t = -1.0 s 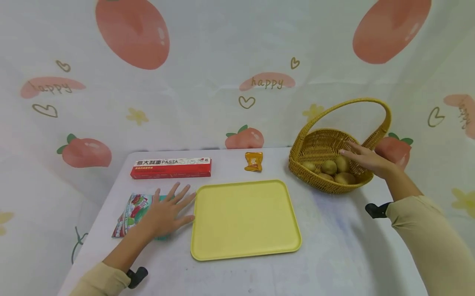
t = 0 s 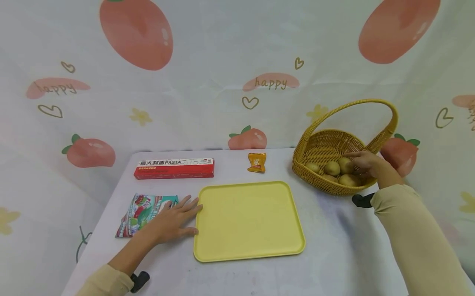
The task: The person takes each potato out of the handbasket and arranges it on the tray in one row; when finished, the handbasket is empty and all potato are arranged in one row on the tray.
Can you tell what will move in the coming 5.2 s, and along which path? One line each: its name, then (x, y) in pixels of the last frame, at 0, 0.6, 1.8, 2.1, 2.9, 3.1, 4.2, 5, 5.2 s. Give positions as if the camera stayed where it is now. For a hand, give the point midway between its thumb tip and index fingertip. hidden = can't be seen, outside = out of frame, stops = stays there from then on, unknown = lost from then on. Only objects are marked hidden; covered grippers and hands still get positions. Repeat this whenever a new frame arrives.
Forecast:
yellow oval potato: (346, 165) (344, 159) (244, 186) (226, 193) (206, 195) stops
right hand: (347, 160) (344, 153) (240, 181) (223, 187) (201, 191) (201, 191) (228, 188) (346, 170) (348, 172)

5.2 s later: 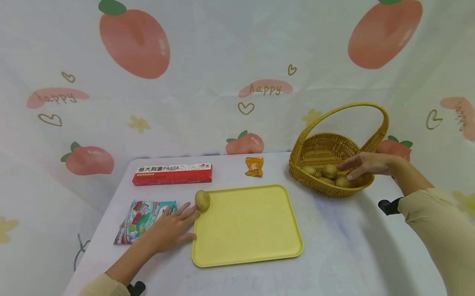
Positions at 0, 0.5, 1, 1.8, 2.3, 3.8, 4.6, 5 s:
large brownish potato: (344, 183) (344, 183) (344, 183) (341, 181) (344, 176) (225, 197) stops
right hand: (344, 173) (343, 176) (342, 179) (340, 180) (343, 172) (224, 194) (231, 193) (279, 178)

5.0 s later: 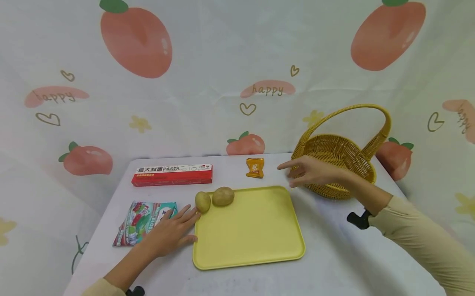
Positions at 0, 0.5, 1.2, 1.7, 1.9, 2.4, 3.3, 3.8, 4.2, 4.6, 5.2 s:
small round potato: (330, 172) (330, 172) (330, 172) (327, 172) (327, 172) (333, 162) (304, 176) (258, 199) (243, 195) stops
right hand: (282, 179) (333, 160) (336, 167) (328, 170) (327, 169) (332, 160) (301, 176) (255, 197) (241, 192) (242, 190) (283, 178)

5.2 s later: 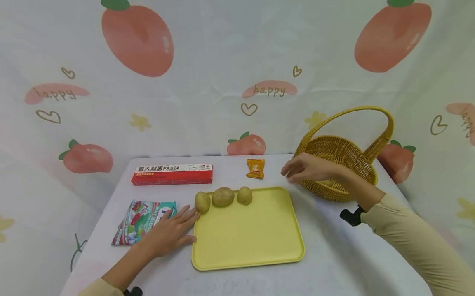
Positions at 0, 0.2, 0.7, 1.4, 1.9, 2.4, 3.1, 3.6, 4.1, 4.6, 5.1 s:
darker brown potato: (324, 181) (324, 181) (324, 181) (324, 181) (324, 181) (324, 180) (327, 177) (321, 176) (286, 191) (263, 194) (261, 193)
right hand: (284, 180) (301, 178) (321, 171) (323, 177) (322, 180) (324, 184) (327, 178) (321, 177) (288, 191) (265, 195) (263, 190)

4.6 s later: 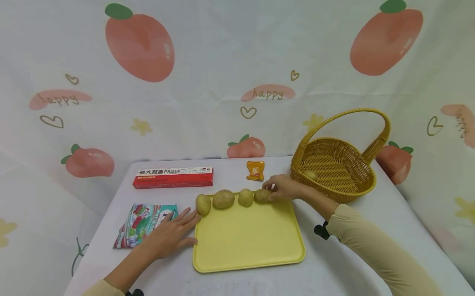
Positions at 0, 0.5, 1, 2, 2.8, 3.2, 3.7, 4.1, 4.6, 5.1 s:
small pale yellow potato: (310, 175) (310, 175) (310, 175) (310, 175) (310, 175) (307, 175) (315, 169) (317, 168) (299, 179) (281, 194)
right hand: (264, 196) (262, 192) (292, 177) (316, 168) (306, 174) (304, 175) (313, 168) (315, 167) (297, 180) (281, 191)

